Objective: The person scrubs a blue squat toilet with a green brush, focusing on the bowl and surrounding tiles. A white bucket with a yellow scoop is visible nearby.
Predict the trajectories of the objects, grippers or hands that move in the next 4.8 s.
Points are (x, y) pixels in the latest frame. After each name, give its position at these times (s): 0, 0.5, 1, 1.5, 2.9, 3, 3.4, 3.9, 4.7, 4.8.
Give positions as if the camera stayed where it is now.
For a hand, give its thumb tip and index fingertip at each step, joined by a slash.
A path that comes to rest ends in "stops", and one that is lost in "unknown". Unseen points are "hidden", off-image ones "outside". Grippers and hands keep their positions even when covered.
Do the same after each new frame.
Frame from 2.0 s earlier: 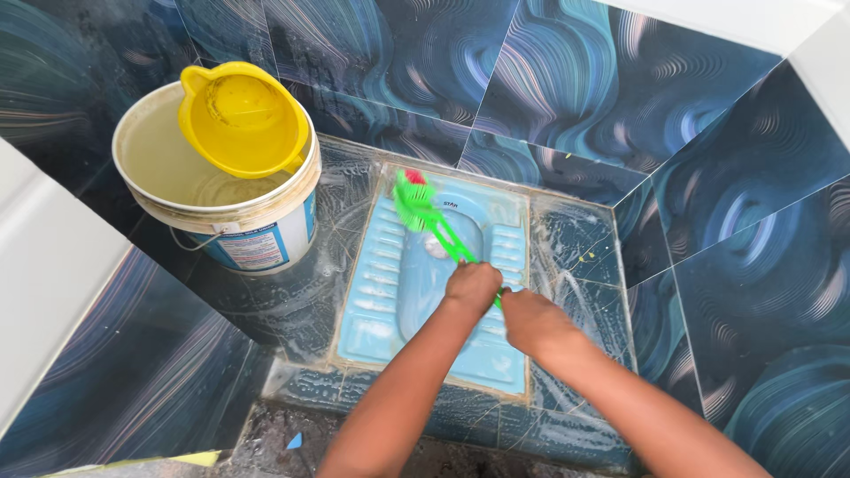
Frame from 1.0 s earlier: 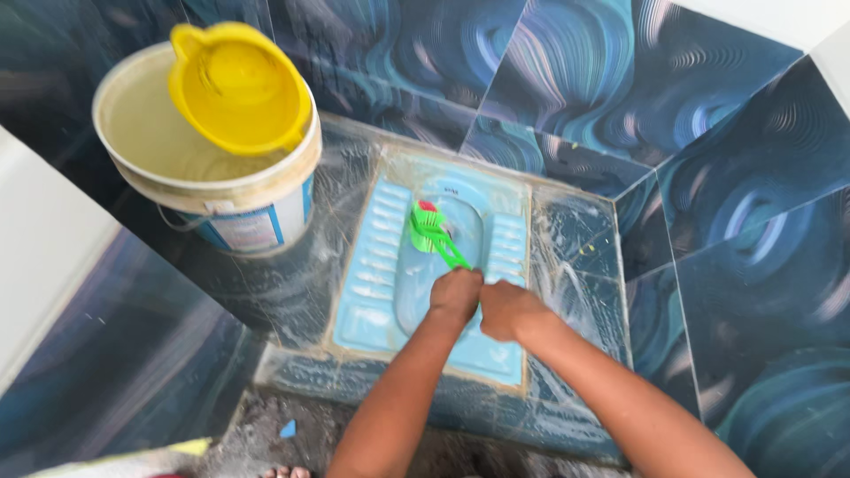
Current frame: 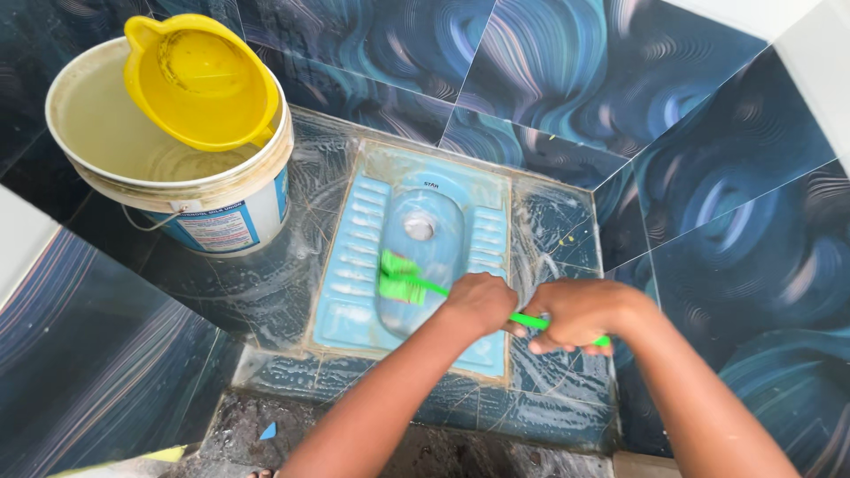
green toilet brush: (436, 289) (437, 250) (438, 254) (412, 266) (460, 240) (469, 246) (465, 211) (448, 262) (441, 206) (440, 236)
left hand: (510, 328)/(493, 311) (496, 300)/(481, 287) (464, 302)/(459, 285) (494, 249)/(474, 246) (425, 213)/(407, 231) (445, 188)/(414, 206) (461, 194)/(444, 206) (454, 147)/(433, 169) (475, 219)/(454, 240) (467, 249)/(449, 261)
right hand: (535, 347)/(522, 332) (503, 330)/(503, 323) (477, 311)/(466, 302) (480, 220)/(506, 235) (372, 253)/(376, 230) (376, 224)/(388, 201) (401, 215)/(428, 179) (404, 190)/(428, 167) (432, 238)/(422, 227) (443, 249)/(423, 247)

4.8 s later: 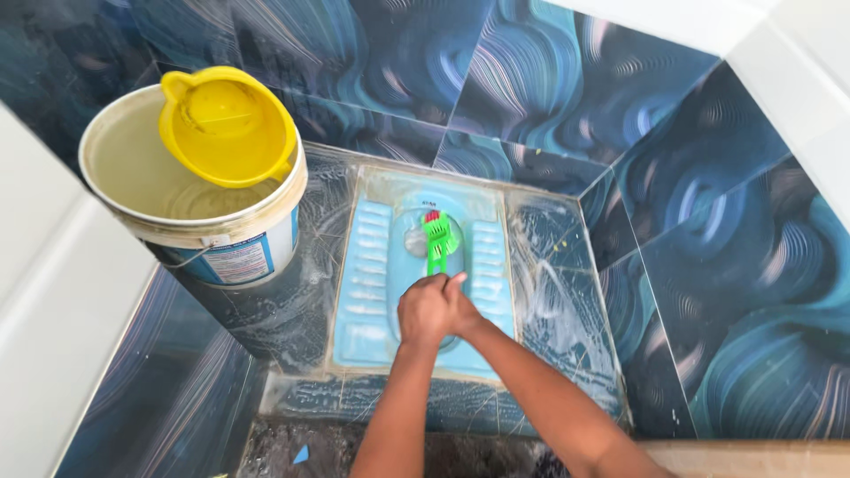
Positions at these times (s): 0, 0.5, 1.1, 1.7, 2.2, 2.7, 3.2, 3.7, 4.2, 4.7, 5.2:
green toilet brush: (437, 252) (437, 293) (398, 261) (422, 263) (436, 280) (446, 270) (441, 280) (430, 254) (436, 263) (455, 254) (429, 266)
left hand: (465, 262)/(449, 275) (458, 159)/(442, 182) (432, 126)/(407, 143) (442, 138)/(429, 150) (484, 155)/(468, 163) (483, 144)/(466, 160) (491, 147)/(473, 163) (458, 149)/(442, 171) (452, 173)/(444, 187) (476, 160)/(467, 181) (468, 132)/(456, 159)
right hand: (440, 264)/(420, 264) (409, 245)/(413, 232) (383, 278)/(399, 279) (412, 281)/(419, 279) (428, 299)/(431, 295) (434, 284)/(435, 284) (434, 262)/(436, 261) (428, 273)/(425, 269) (421, 279)/(420, 270) (419, 278)/(421, 276) (418, 290)/(417, 283)

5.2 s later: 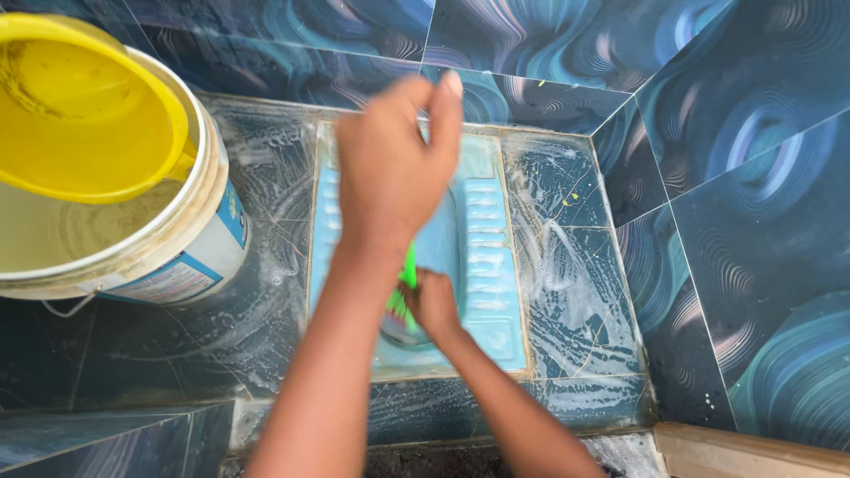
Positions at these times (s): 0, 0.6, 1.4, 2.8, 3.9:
green toilet brush: (409, 270) (397, 240) hidden (436, 245) (433, 238)
left hand: (449, 101)/(433, 142) (489, 121)/(472, 157) (476, 74)/(465, 104) (488, 249)/(461, 232) (469, 278)/(472, 250)
right hand: (401, 278)/(399, 269) (403, 264)/(403, 255) (406, 266)/(408, 259) (471, 308)/(480, 264) (497, 268)/(496, 263)

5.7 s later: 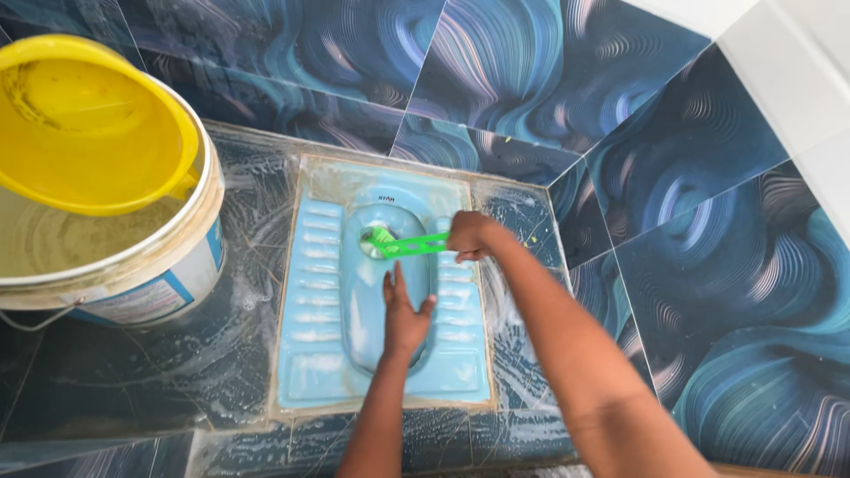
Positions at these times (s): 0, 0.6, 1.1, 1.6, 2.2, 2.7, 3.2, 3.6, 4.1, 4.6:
green toilet brush: (413, 246) (399, 273) (392, 258) (402, 254) (386, 273) (402, 282) (375, 245) (411, 268) stops
left hand: (434, 296)/(395, 260) (432, 309)/(412, 277) (417, 300)/(418, 268) (437, 314)/(417, 272) (386, 325)/(360, 293) (399, 321)/(392, 302) (373, 292)/(369, 275) (446, 309)/(437, 269) (446, 323)/(442, 297) (427, 315)/(423, 293)
right hand: (450, 247)/(458, 253) (427, 313)/(424, 303) (429, 293)/(429, 288) (422, 281)/(436, 285) (377, 318)/(381, 318) (423, 328)/(425, 317) (382, 270)/(397, 267) (453, 275)/(449, 282) (440, 277)/(450, 284) (433, 314)/(433, 304)

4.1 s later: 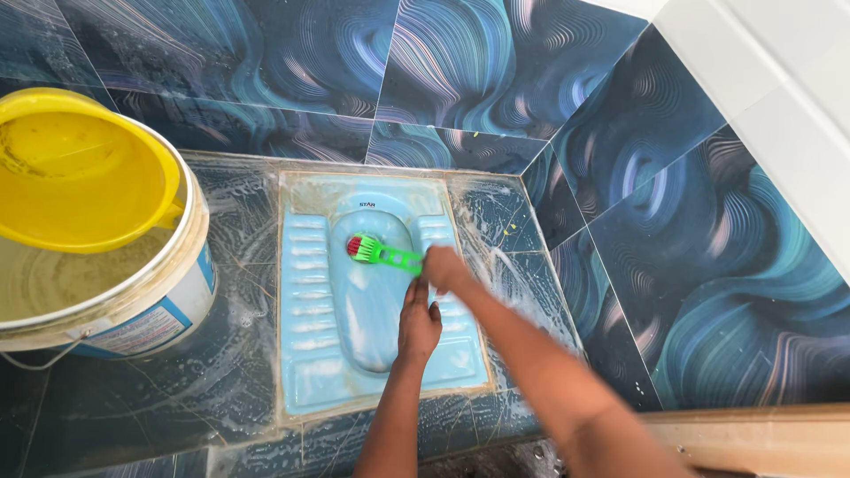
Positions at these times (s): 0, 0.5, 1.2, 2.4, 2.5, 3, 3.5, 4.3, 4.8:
green toilet brush: (396, 258) (397, 264) (381, 253) (379, 259) (380, 256) (381, 271) (386, 265) (399, 258) (404, 258)
left hand: (433, 307)/(427, 284) (415, 303)/(409, 283) (410, 301)/(390, 271) (405, 292)/(405, 283) (409, 290)/(406, 283) (387, 304)/(391, 293) (404, 303)/(407, 297) (418, 290)/(422, 281) (435, 280)/(433, 279)
right hand: (423, 265)/(433, 270) (421, 301)/(420, 292) (407, 282)/(406, 279) (417, 303)/(413, 301) (423, 290)/(422, 291) (388, 314)/(383, 303) (396, 314)/(399, 301) (428, 297)/(437, 296) (451, 286)/(450, 280)

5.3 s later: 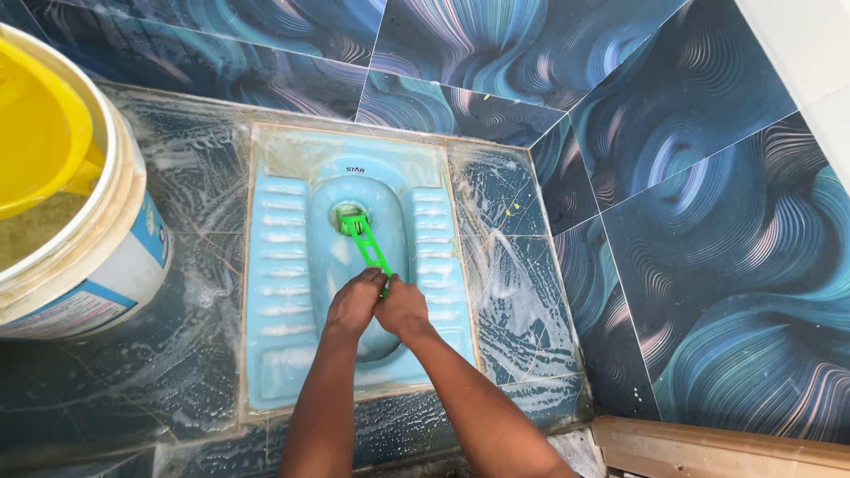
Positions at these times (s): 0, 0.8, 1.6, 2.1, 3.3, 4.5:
green toilet brush: (369, 248) (384, 263) (360, 242) (377, 233) (354, 239) (362, 234)
left hand: (375, 291)/(383, 279) (397, 316)/(404, 287) (361, 272)/(372, 257) (419, 283)/(395, 242) (388, 272)/(399, 268) (414, 243)/(407, 223)
right hand: (384, 303)/(392, 293) (408, 311)/(421, 301) (387, 281)/(381, 275) (404, 242)/(422, 263) (408, 287)/(405, 283) (400, 223)/(411, 249)

